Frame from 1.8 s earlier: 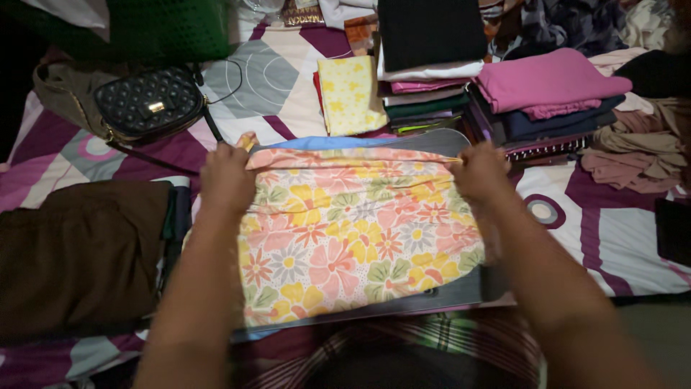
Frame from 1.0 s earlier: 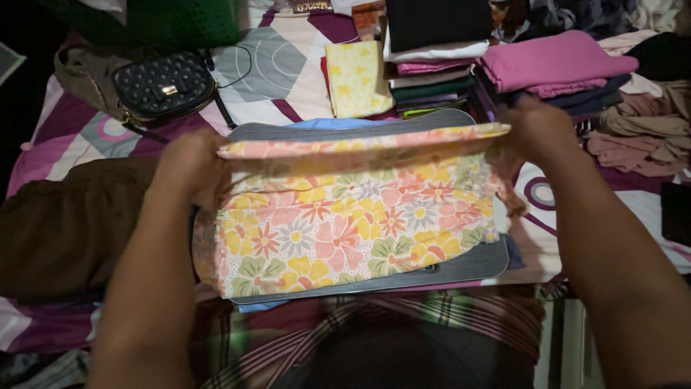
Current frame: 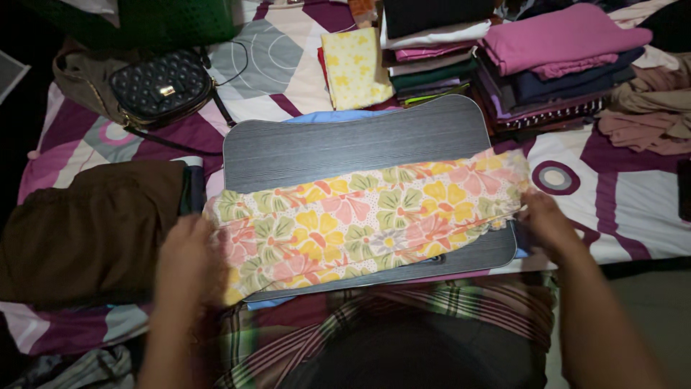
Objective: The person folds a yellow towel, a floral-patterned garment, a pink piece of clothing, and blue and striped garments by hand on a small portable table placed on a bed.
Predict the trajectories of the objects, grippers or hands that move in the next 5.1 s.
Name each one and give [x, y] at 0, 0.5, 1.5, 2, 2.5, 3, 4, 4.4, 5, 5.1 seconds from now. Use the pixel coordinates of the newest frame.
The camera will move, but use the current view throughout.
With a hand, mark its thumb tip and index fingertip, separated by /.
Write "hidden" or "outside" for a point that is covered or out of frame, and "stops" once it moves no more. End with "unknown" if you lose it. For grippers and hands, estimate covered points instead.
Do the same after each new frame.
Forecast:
floral-patterned garment: [365, 225] [362, 211] [318, 206] [317, 209] [357, 197] [347, 200] [337, 203] [347, 188] [274, 126] [283, 90]
left hand: [225, 249]/[218, 236] [334, 210]/[317, 173] [291, 185]/[300, 172] [317, 207]/[300, 191] [322, 217]/[315, 212] [316, 182]/[331, 168] [298, 204]/[270, 178] [271, 218]/[292, 222] [279, 124]/[248, 94] [290, 88]/[259, 50]
right hand: [527, 195]/[534, 194] [507, 192]/[512, 187] [375, 223]/[368, 209] [399, 197]/[431, 166] [474, 165]/[483, 160] [389, 165]/[382, 141] [371, 199]/[359, 197] [365, 179]/[343, 168] [399, 172]/[411, 151] [406, 164]/[417, 145]

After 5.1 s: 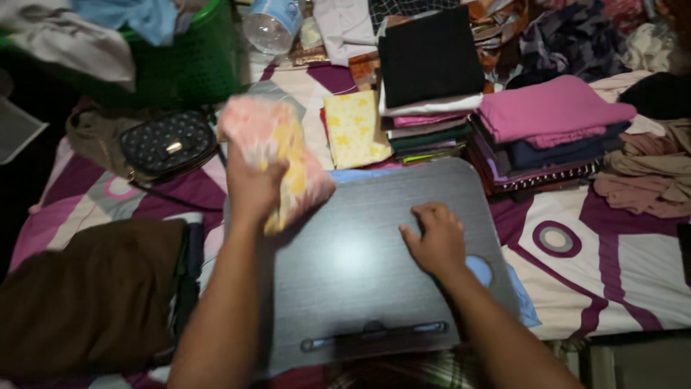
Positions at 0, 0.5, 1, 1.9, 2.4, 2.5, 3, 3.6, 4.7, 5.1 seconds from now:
floral-patterned garment: [279, 158] [351, 128] [342, 129] [339, 121] stops
pink pants: [552, 109] [552, 109] [552, 109] [552, 109] [552, 109] [552, 109] [552, 109] [565, 109] [424, 236] [366, 268]
left hand: [285, 161]/[255, 126] [347, 125]/[321, 104] [337, 124]/[314, 122] [372, 122]/[367, 100] [359, 178]/[348, 162] [358, 205]/[347, 182] [433, 219]/[422, 194] [453, 213]/[440, 189] [424, 255]/[410, 224] [343, 266]/[341, 249]
right hand: [402, 229]/[413, 209] [409, 226]/[419, 206] [406, 225]/[417, 204] [404, 226]/[415, 206] [405, 224]/[415, 204] [408, 226]/[418, 206] [471, 179]/[486, 158] [571, 130]/[582, 132] [424, 231]/[426, 215] [355, 269]/[356, 250]

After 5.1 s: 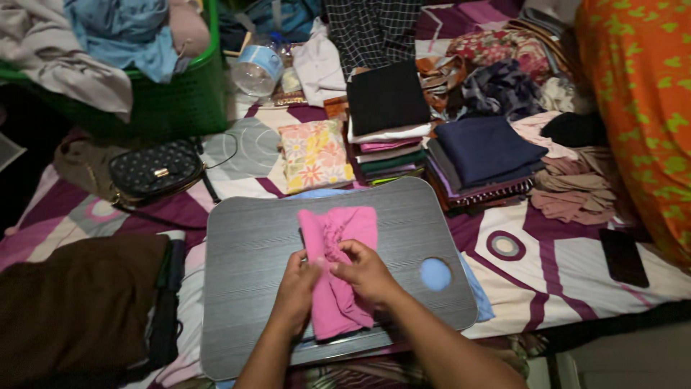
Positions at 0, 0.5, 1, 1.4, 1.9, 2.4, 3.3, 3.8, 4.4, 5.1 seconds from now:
pink pants: [340, 268] [335, 250] [342, 252] [333, 249] [340, 251] [352, 258] [366, 260] [373, 253] stops
left hand: [320, 264]/[318, 253] [265, 264]/[240, 245] [313, 270]/[309, 259] [195, 284]/[187, 279] [296, 277]/[286, 261] [178, 282]/[163, 273] [222, 302]/[199, 278] [304, 264]/[299, 240] [269, 276]/[244, 252] [253, 277]/[230, 257]
right hand: [330, 267]/[331, 251] [424, 229]/[436, 208] [391, 261]/[405, 234] [415, 257]/[430, 232] [428, 264]/[436, 241] [511, 249]/[511, 253] [420, 244]/[428, 217] [311, 275]/[314, 241] [365, 236]/[378, 211] [344, 285]/[352, 252]

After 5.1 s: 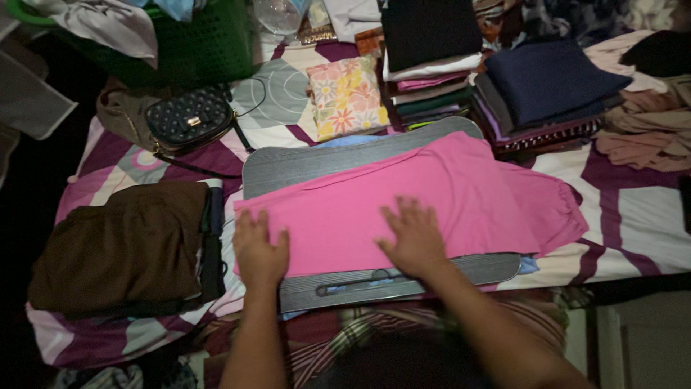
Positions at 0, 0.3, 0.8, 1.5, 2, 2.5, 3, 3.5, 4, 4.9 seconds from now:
pink pants: [405, 211] [403, 213] [387, 211] [428, 207] [427, 206] [425, 209] [401, 209] [413, 210] [420, 211] [422, 210]
left hand: [285, 231]/[261, 211] [251, 234]/[232, 239] [219, 203]/[211, 209] [351, 237]/[333, 208] [349, 236]/[331, 207] [333, 230]/[312, 206] [280, 224]/[269, 227] [312, 197]/[308, 193] [372, 231]/[358, 201] [371, 232]/[360, 202]
right hand: [376, 240]/[385, 205] [394, 237]/[401, 207] [367, 239]/[361, 218] [389, 204]/[381, 183] [353, 230]/[352, 196] [374, 223]/[385, 187] [347, 235]/[359, 197] [357, 198]/[349, 187] [403, 206]/[411, 166] [375, 227]/[395, 195]

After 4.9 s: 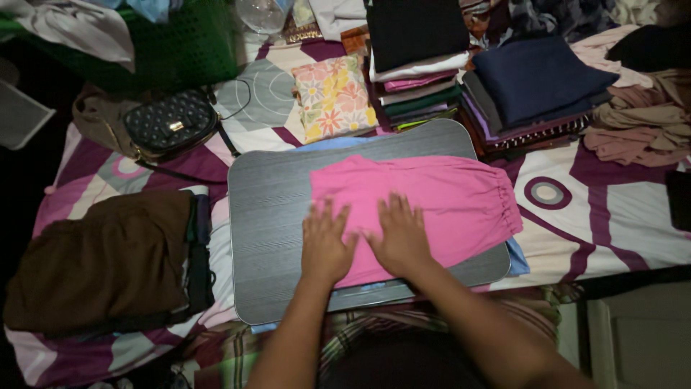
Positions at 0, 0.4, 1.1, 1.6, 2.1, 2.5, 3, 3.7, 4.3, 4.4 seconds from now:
pink pants: [410, 214] [395, 217] [372, 221] [375, 220] [328, 207] [298, 214] [319, 185] [319, 49] [335, 92] [331, 91]
left hand: [360, 237]/[348, 207] [316, 223]/[298, 211] [365, 215]/[365, 196] [368, 236]/[348, 203] [311, 227]/[337, 204] [266, 230]/[298, 201] [280, 195]/[276, 189] [304, 197]/[286, 182] stops
right hand: [363, 232]/[383, 199] [361, 253]/[377, 215] [377, 211]/[372, 199] [406, 223]/[428, 200] [333, 253]/[316, 192] [308, 293]/[313, 200] [345, 183]/[339, 176] [346, 71]/[333, 71] [347, 118]/[344, 119] [348, 117]/[343, 120]

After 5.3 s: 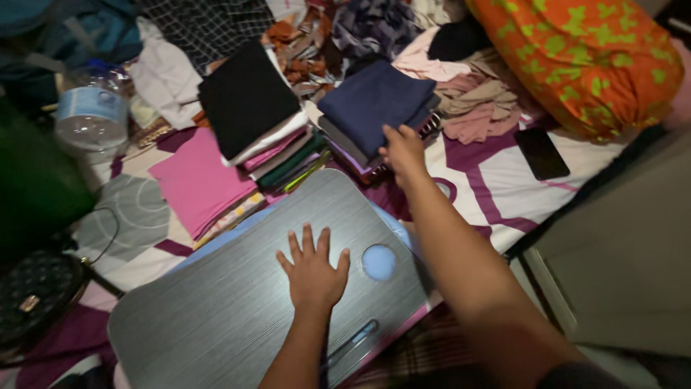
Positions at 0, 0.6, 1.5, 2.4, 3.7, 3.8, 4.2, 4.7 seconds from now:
navy blue shirt: [375, 104] [377, 93] [276, 283] [226, 362] [255, 355] [251, 358] [254, 353] [240, 319]
left hand: [348, 254]/[325, 230] [340, 260]/[321, 239] [280, 331]/[259, 299] outside outside/[227, 375] outside/[227, 371] outside/[143, 386] [49, 334]/outside
right hand: [387, 129]/[396, 125] [362, 108]/[370, 109] [302, 316]/[301, 298] [334, 277]/[331, 270] [333, 228]/[342, 217] [336, 209]/[342, 203] [363, 176]/[362, 168] [283, 151]/[291, 132]

